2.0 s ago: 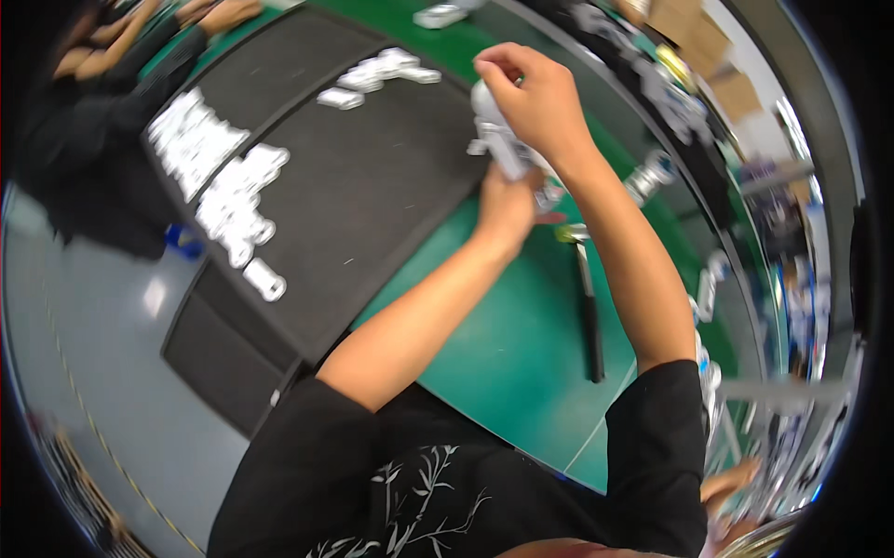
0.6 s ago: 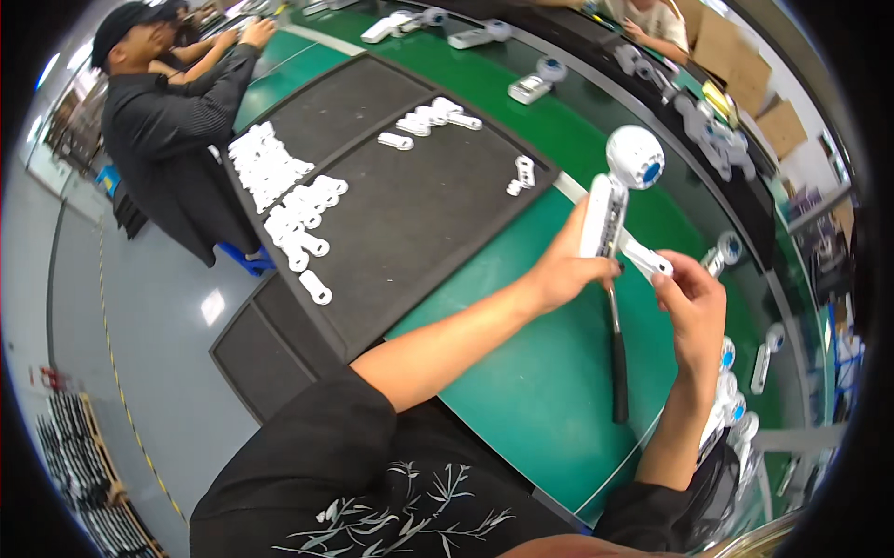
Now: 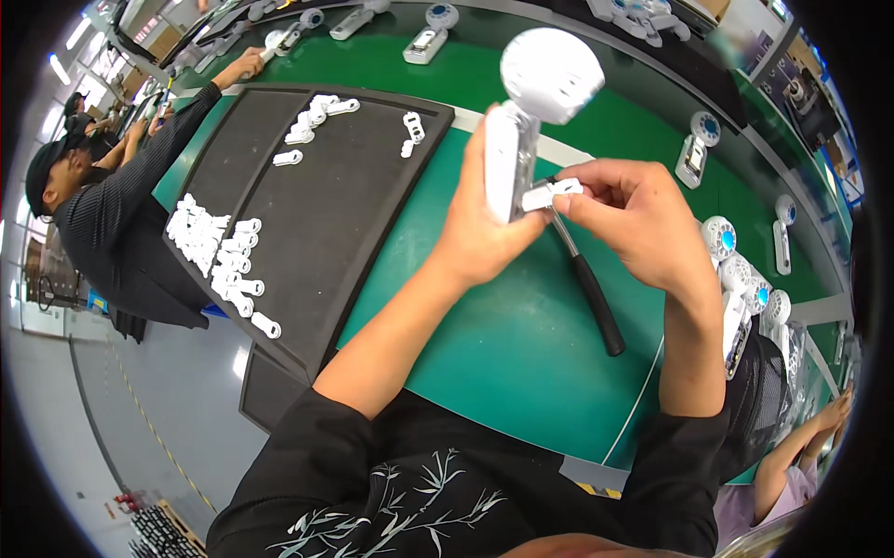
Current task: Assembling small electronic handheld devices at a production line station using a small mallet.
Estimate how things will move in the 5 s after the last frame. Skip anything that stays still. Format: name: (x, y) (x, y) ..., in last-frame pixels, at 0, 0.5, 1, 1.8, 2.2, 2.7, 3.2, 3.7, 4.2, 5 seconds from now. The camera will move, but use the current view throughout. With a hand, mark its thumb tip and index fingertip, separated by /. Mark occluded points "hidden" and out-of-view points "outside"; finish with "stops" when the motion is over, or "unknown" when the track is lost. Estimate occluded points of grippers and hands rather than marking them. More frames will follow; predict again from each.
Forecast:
white handheld fan with blue hub: (525, 121) (480, 99) (441, 98) (477, 93) (501, 114) (455, 107) (465, 125) (437, 107) (509, 122) (492, 113)
small mallet with yellow tip and black grip: (580, 268) (580, 268) (595, 173) (652, 251) (571, 195) (596, 197) (565, 256) (560, 232) (601, 147) (502, 202)
white plastic cover plate: (552, 195) (493, 153) (460, 134) (489, 148) (501, 165) (464, 150) (469, 166) (452, 137) (509, 162) (492, 159)
left hand: (541, 213)/(495, 113) (516, 176)/(486, 124) (490, 161)/(465, 121) (512, 190)/(496, 128) (526, 200)/(517, 142) (469, 139)/(485, 121) (448, 132)/(500, 152) (469, 136)/(464, 123) (525, 198)/(520, 161) (521, 186)/(514, 146)
right hand: (562, 206)/(560, 193) (535, 185)/(551, 195) (579, 157)/(573, 182) (619, 210)/(601, 250) (553, 177)/(572, 225) (581, 162)/(590, 198) (550, 187)/(557, 197) (540, 209)/(560, 205) (615, 138)/(606, 169) (557, 193)/(557, 214)

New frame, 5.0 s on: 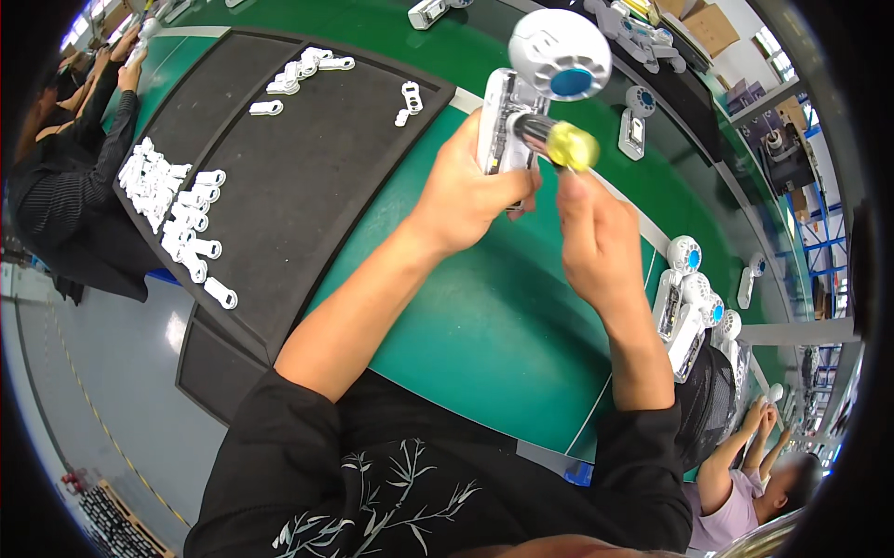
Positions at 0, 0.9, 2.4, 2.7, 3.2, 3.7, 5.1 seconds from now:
white handheld fan with blue hub: (527, 98) (527, 127) hidden hidden hidden hidden hidden
small mallet with yellow tip and black grip: (576, 188) hidden (304, 535) (304, 535) (304, 535) hidden hidden
white plastic cover plate: (515, 142) (512, 182) hidden hidden hidden hidden hidden
white handheld fan with blue hub: hidden hidden hidden hidden (603, 117) (537, 112) (558, 110)
white plastic cover plate: hidden hidden hidden hidden hidden (213, 240) (554, 172)
left hand: (541, 175)/(538, 135) (516, 141)/(535, 164) unknown
right hand: (582, 190)/(569, 209) (493, 213)/(484, 233) (667, 280)/(686, 273) (690, 246)/(720, 222) (625, 124)/(632, 82) (225, 246)/(231, 223) (559, 174)/(568, 151)

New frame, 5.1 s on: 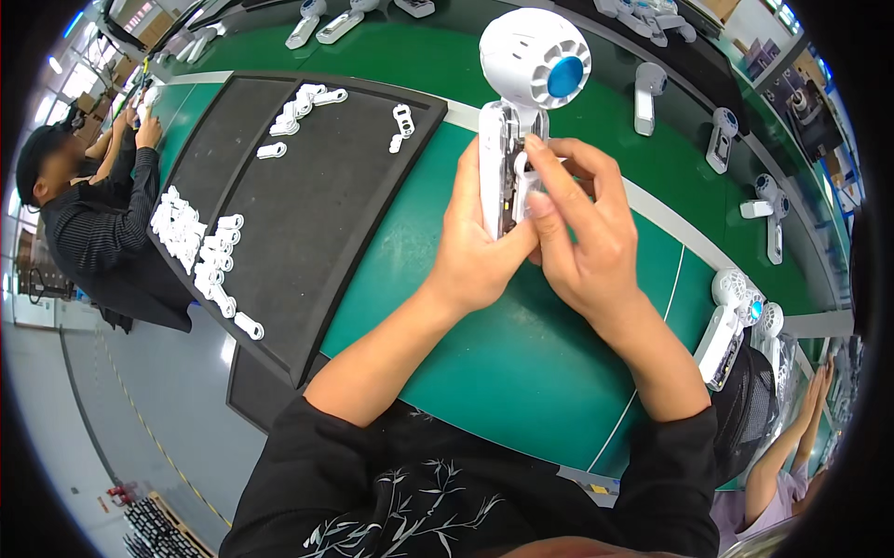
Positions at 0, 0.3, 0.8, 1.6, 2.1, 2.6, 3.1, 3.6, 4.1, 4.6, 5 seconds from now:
small mallet with yellow tip and black grip: hidden (566, 275) (575, 233) (641, 307) (666, 299) (551, 292) stops
white handheld fan with blue hub: (518, 120) (467, 108) (488, 107) (490, 114) (517, 130) (485, 151) (581, 155) (708, 161) stops
white plastic cover plate: (529, 188) (483, 158) (505, 171) (503, 172) (521, 182) (489, 190) (582, 173) hidden hidden hidden hidden
white handheld fan with blue hub: hidden hidden hidden (493, 34) (493, 34) (493, 34) (493, 34) (493, 34) (571, 39) (598, 37) (389, 126)
left hand: (541, 215)/(506, 130) (512, 190)/(489, 129) (523, 202)/(504, 146) (529, 211)/(511, 153) (538, 214)/(522, 163) (457, 144)/(511, 154) (528, 192)/(544, 182) (529, 187)/(545, 181) (538, 196)/(523, 178) (554, 192)/(540, 171) (479, 114)/(472, 118)
right hand: (535, 190)/(542, 162) (545, 233)/(566, 222) (601, 255)/(590, 273) (610, 265)/(601, 294) (634, 258)/(605, 285) (558, 233)/(577, 255) (603, 184)/(578, 204) (607, 190)/(595, 172) (584, 65)/(613, 60) (597, 54)/(613, 71) (523, 168)/(524, 133)

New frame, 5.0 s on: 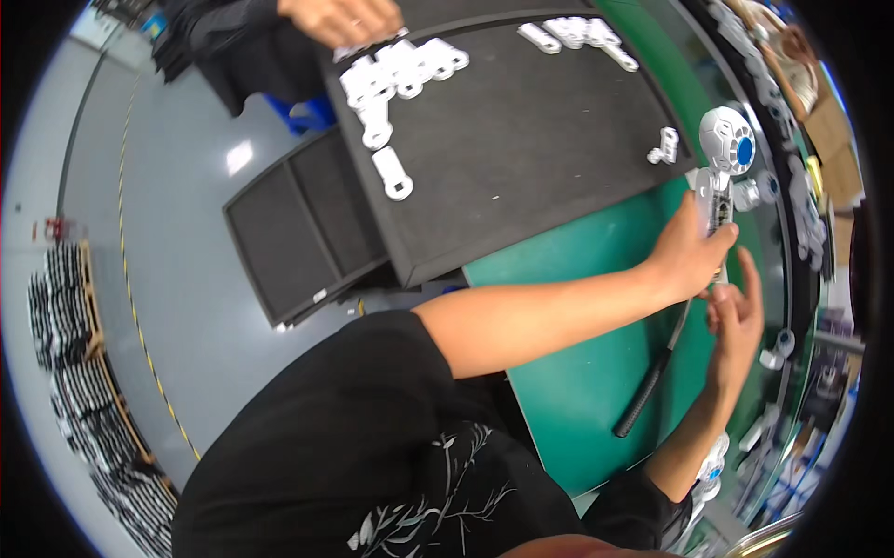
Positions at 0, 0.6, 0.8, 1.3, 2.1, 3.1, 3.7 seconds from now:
white handheld fan with blue hub: (721, 184) (722, 216) (716, 208) (742, 217) (767, 304) (774, 320) (766, 314)
white plastic cover plate: (393, 173) (391, 176) (429, 172) (597, 258) (739, 338) hidden hidden
left hand: (741, 227)/(716, 206) (720, 285)/(707, 260) (718, 274)/(706, 247) (717, 282)/(714, 238) (709, 334)/(742, 265) (711, 286)/(768, 260) (707, 285)/(759, 247)
right hand: (724, 279)/(732, 252) (407, 206)/(414, 194) (430, 216)/(441, 202) (615, 280)/(620, 240) (732, 337)/(751, 310) (734, 322)/(753, 297) (732, 319)/(744, 293)

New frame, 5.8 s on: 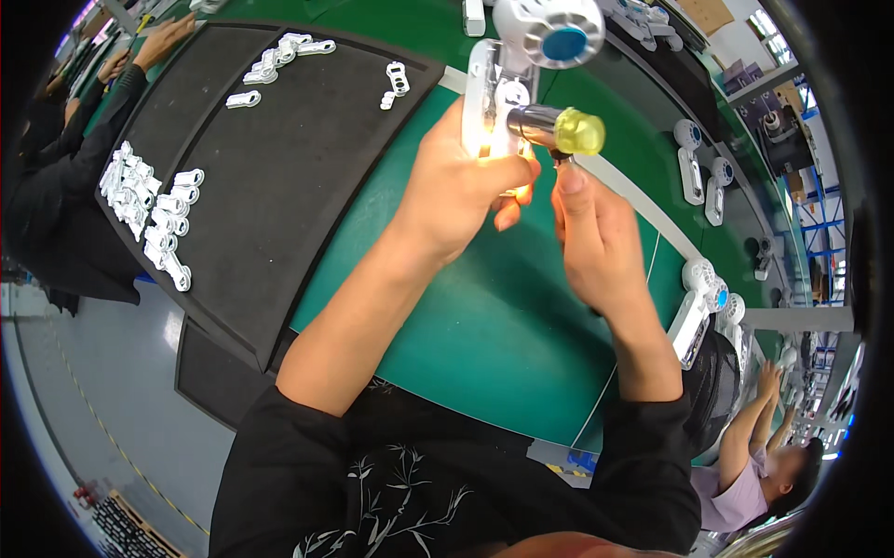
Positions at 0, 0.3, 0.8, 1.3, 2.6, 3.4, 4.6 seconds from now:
small mallet with yellow tip and black grip: (570, 174) (583, 195) (542, 276) stops
white handheld fan with blue hub: (514, 81) (496, 83) (593, 180) (623, 195) outside hidden (711, 155)
white plastic cover plate: (513, 112) (490, 114) (547, 210) (558, 225) hidden hidden hidden
white handheld fan with blue hub: hidden hidden hidden hidden (559, 31) (628, 78) hidden
left hand: (540, 171)/(537, 132) (499, 101)/(526, 113) (554, 158)/(574, 195) (566, 189)/(582, 217) (521, 171)/(496, 132) (530, 159)/(515, 137) (548, 177)/(534, 147)
right hand: (622, 197)/(593, 240) (575, 161)/(578, 192) (633, 155)/(662, 96) (674, 130)/(635, 109) outside/(550, 2) (606, 104)/(632, 104) (660, 216)/(668, 204)

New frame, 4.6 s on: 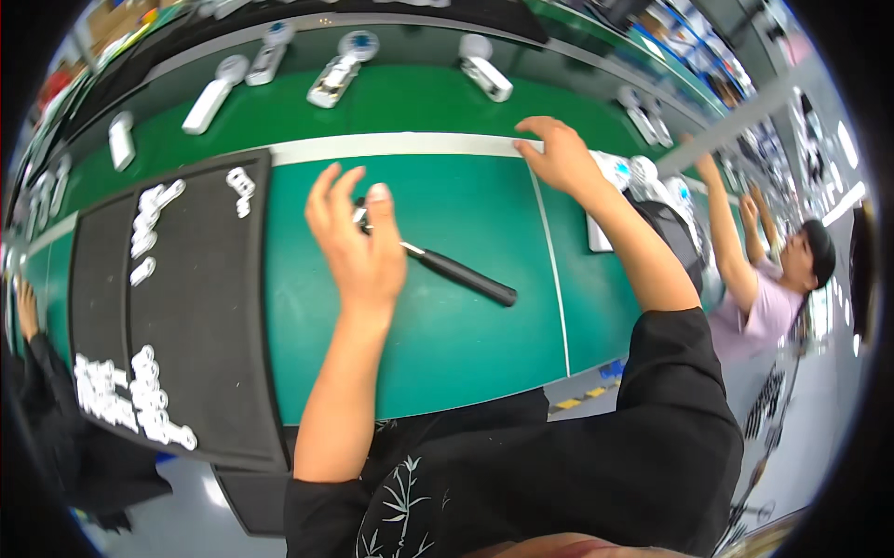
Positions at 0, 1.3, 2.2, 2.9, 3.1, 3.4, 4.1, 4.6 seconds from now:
small mallet with yellow tip and black grip: (436, 261) (436, 261) (436, 261) (436, 261) (436, 261) (436, 261) (436, 261) (454, 137)
white handheld fan with blue hub: hidden (137, 383) (171, 232) (262, 170) (299, 154) (342, 145) (310, 145) (290, 150)
white plastic cover plate: hidden hidden (149, 360) (224, 300) (373, 167) (405, 183) (338, 185) (317, 179)
left hand: (387, 191)/(365, 173) (379, 175)/(380, 152) (378, 170)/(368, 146) (382, 185)/(336, 147) (396, 188)/(333, 146) (399, 203)/(320, 147) (372, 198)/(315, 152) (350, 191)/(301, 152)
right hand: (519, 144)/(522, 130) (194, 211)/(191, 202) (165, 352)/(160, 346) (239, 291)/(198, 256) (385, 166)/(365, 118) (424, 179)/(404, 146) (394, 186)/(390, 177) (423, 173)/(433, 184)

